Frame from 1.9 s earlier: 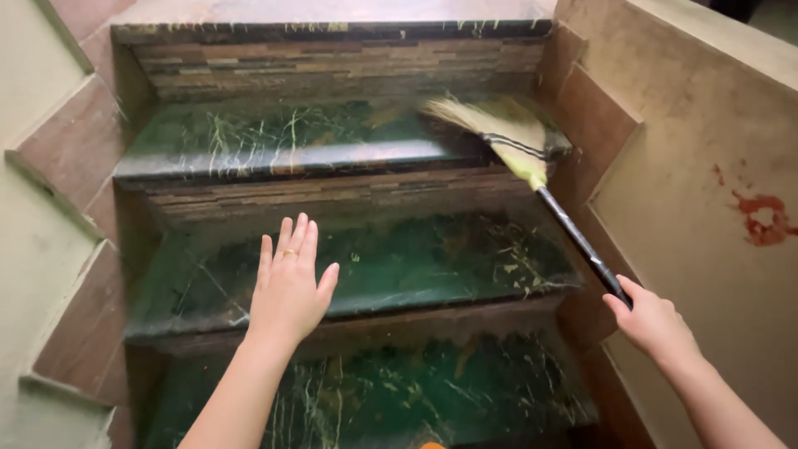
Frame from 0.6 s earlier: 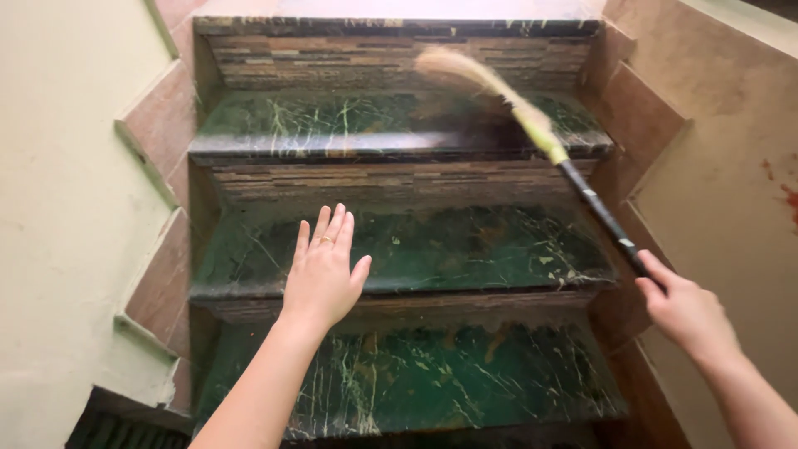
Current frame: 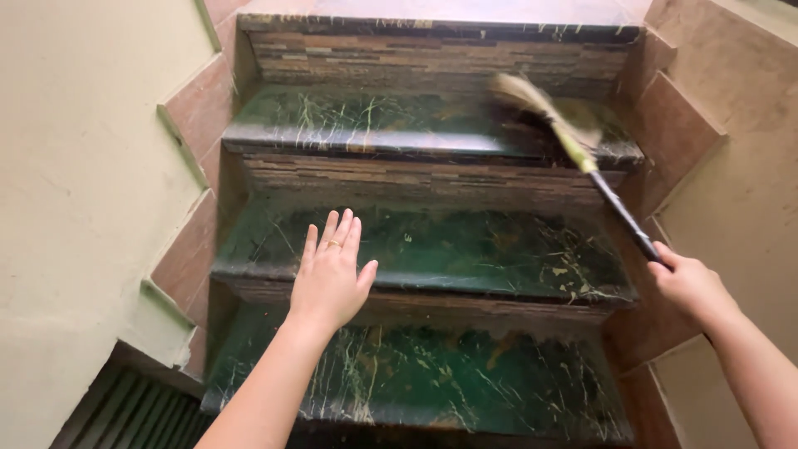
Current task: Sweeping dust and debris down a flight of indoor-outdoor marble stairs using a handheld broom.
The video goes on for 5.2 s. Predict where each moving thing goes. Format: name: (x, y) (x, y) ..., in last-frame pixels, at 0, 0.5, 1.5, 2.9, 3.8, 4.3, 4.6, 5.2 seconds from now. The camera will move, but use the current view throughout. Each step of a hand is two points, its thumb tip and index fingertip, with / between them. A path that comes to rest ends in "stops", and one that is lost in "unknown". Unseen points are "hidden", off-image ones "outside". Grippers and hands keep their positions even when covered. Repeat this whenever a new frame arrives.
grass broom with black and yellow handle: (598, 181) (623, 168) (534, 163) (486, 162) (466, 195) (455, 182) (496, 177) (465, 191)
left hand: (373, 264)/(352, 218) (370, 263)/(349, 217) (366, 268)/(346, 222) (331, 283)/(306, 241) (320, 293)/(293, 252) (310, 295)/(282, 255) (305, 294)/(277, 254) (301, 293)/(273, 254)
right hand: (652, 267)/(656, 243) (682, 251)/(687, 227) (600, 237)/(600, 210) (550, 247)/(548, 217) (524, 268)/(518, 241) (524, 259)/(521, 232) (539, 243)/(542, 222) (519, 255)/(513, 229)

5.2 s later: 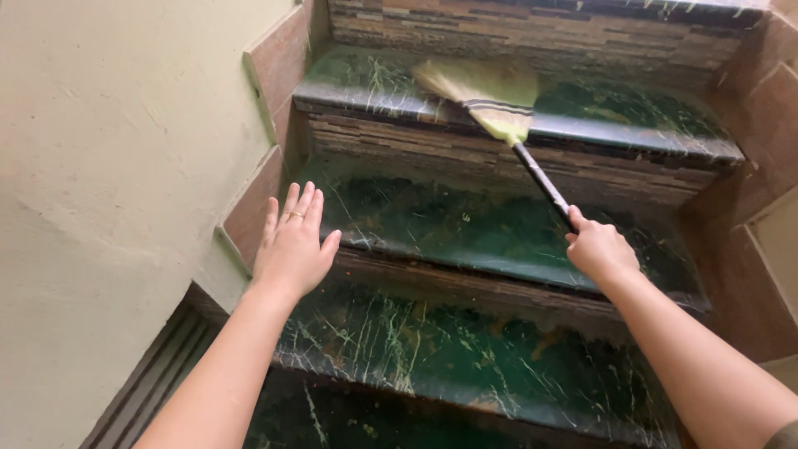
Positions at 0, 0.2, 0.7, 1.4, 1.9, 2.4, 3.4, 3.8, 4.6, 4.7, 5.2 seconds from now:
grass broom with black and yellow handle: (525, 156) (496, 158) (444, 154) (447, 139) (448, 133) (474, 102) (430, 120) (443, 134) (461, 139) (450, 149) (499, 113)
left hand: (335, 233)/(313, 189) (332, 229)/(310, 186) (319, 234)/(293, 192) (308, 234)/(280, 192) (303, 233)/(273, 192) (304, 231)/(275, 188) (303, 231)/(274, 189) (303, 221)/(273, 179) (305, 215)/(275, 171) stops
right hand: (570, 237)/(569, 208) (555, 240)/(550, 209) (541, 230)/(530, 200) (515, 200)/(508, 171) (558, 188)/(543, 160) (529, 154)/(530, 130) (499, 153)/(486, 129) (545, 174)/(526, 144) (553, 208)/(545, 181) (542, 216)/(533, 189) (593, 223)/(593, 189)

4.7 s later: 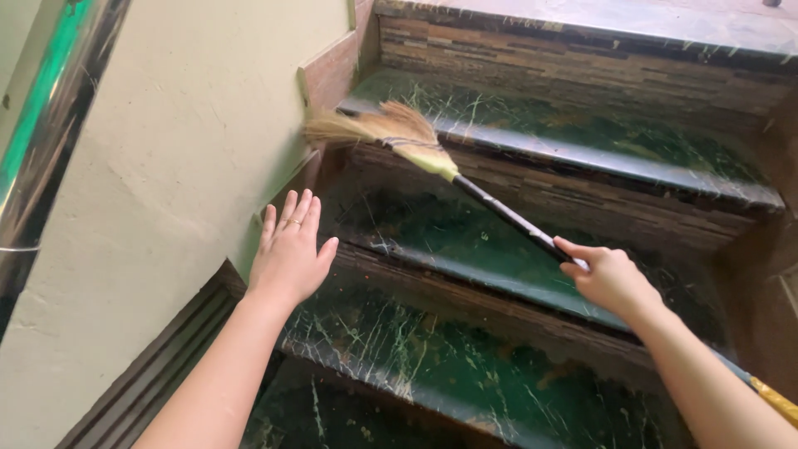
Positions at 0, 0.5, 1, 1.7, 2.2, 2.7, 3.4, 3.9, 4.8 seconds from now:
grass broom with black and yellow handle: (476, 192) (526, 163) (639, 203) (509, 211) (598, 192) (548, 210) (620, 209) (618, 219) (644, 200)
left hand: (333, 240)/(311, 196) (333, 241)/(310, 196) (343, 243)/(322, 197) (349, 244)/(333, 198) (355, 243)/(341, 195) (361, 240)/(349, 193) (364, 239)/(353, 190) (367, 237)/(357, 189) (374, 241)/(364, 193)
right hand: (564, 266)/(556, 238) (616, 278)/(616, 245) (678, 313)/(695, 290) (581, 329)/(586, 296) (638, 301)/(653, 283) (591, 313)/(601, 289) (653, 330)/(663, 311) (673, 345)/(690, 328) (687, 304)/(694, 282)

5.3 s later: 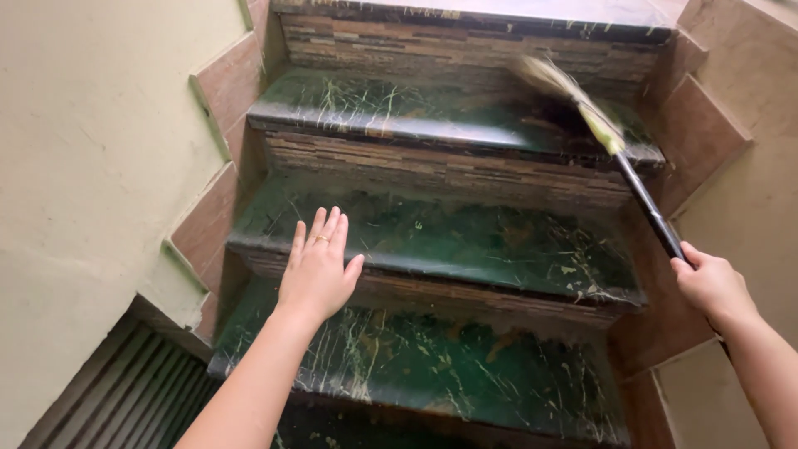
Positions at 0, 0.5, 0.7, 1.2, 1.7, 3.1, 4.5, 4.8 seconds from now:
grass broom with black and yellow handle: (630, 175) (552, 207) (496, 203) (430, 176) (410, 190) (366, 214) (341, 251) (342, 260)
left hand: (359, 259)/(338, 214) (351, 259)/(332, 216) (343, 260)/(324, 217) (306, 262)/(281, 220) (284, 271)/(257, 232) (246, 316)/(220, 275) (250, 320)/(220, 281) (252, 313)/(223, 274)
right hand: (674, 262)/(683, 244) (573, 275)/(577, 243) (523, 277)/(527, 240) (456, 244)/(470, 218) (432, 245)/(437, 224) (400, 274)/(399, 239) (419, 376)/(420, 324) (415, 389)/(420, 339)

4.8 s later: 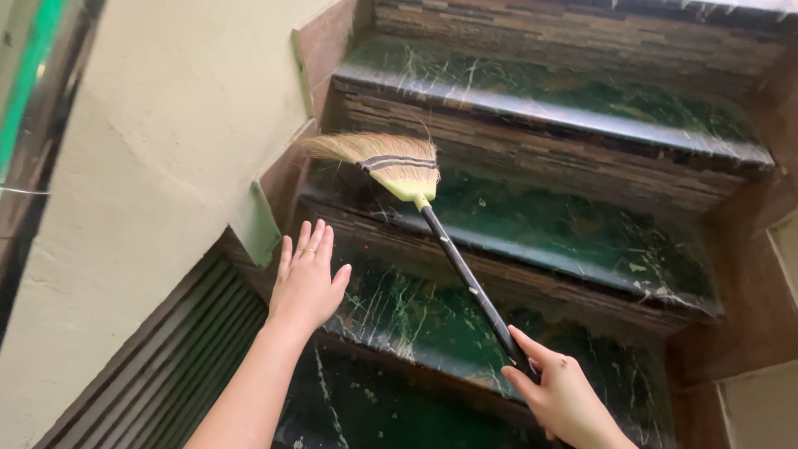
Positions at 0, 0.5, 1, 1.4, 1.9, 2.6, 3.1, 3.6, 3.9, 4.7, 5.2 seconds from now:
grass broom with black and yellow handle: (440, 232) (469, 221) (519, 207) (643, 216) (711, 272) (659, 237) (682, 194) (739, 183) (699, 152) (687, 167) (674, 211)
left hand: (346, 267)/(324, 226) (357, 249)/(339, 205) (387, 233)/(373, 187) (396, 238)/(387, 190) (420, 240)/(415, 192) (425, 240)/(421, 194) (429, 232)/(424, 185) (420, 228)/(413, 179) (421, 223)/(414, 173) stops
right hand: (502, 369)/(507, 322) (514, 362)/(522, 328) (546, 356)/(560, 325) (641, 371)/(659, 346) (711, 357)/(703, 352) (675, 346)/(672, 349) (717, 333)/(733, 312) (762, 256)/(750, 258) (767, 267)/(756, 249) (735, 271)/(731, 255) (676, 317)/(678, 306)

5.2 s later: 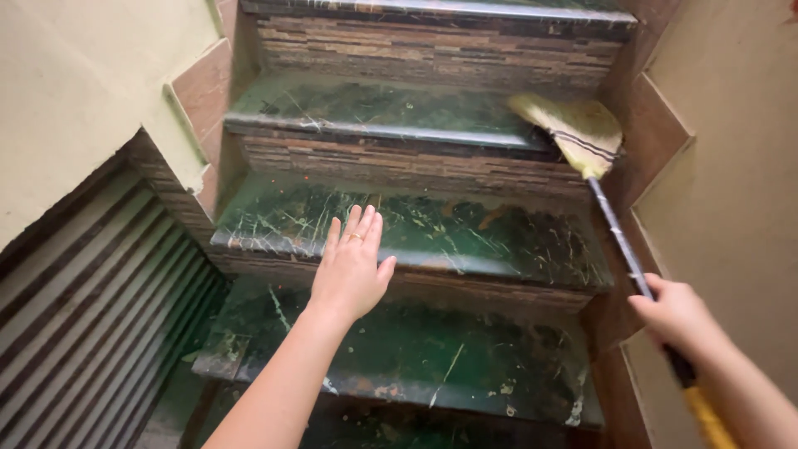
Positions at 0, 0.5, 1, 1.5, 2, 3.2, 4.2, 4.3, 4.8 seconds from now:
grass broom with black and yellow handle: (605, 207) (569, 187) (609, 211) (537, 191) (599, 207) (564, 195) (472, 188) (483, 188) (462, 207)
left hand: (391, 259)/(374, 213) (383, 257)/(366, 213) (376, 263)/(358, 218) (377, 264)/(361, 219) (377, 264)/(361, 219) (355, 271)/(339, 225) (326, 258)/(305, 214) (323, 258)/(302, 214) (306, 261)/(283, 217)
right hand: (632, 300)/(631, 290) (606, 288)/(611, 260) (621, 272)/(623, 270) (571, 263)/(563, 238) (619, 264)/(619, 254) (581, 245)/(580, 239) (495, 260)/(491, 233) (501, 258)/(499, 242) (466, 261)/(471, 267)

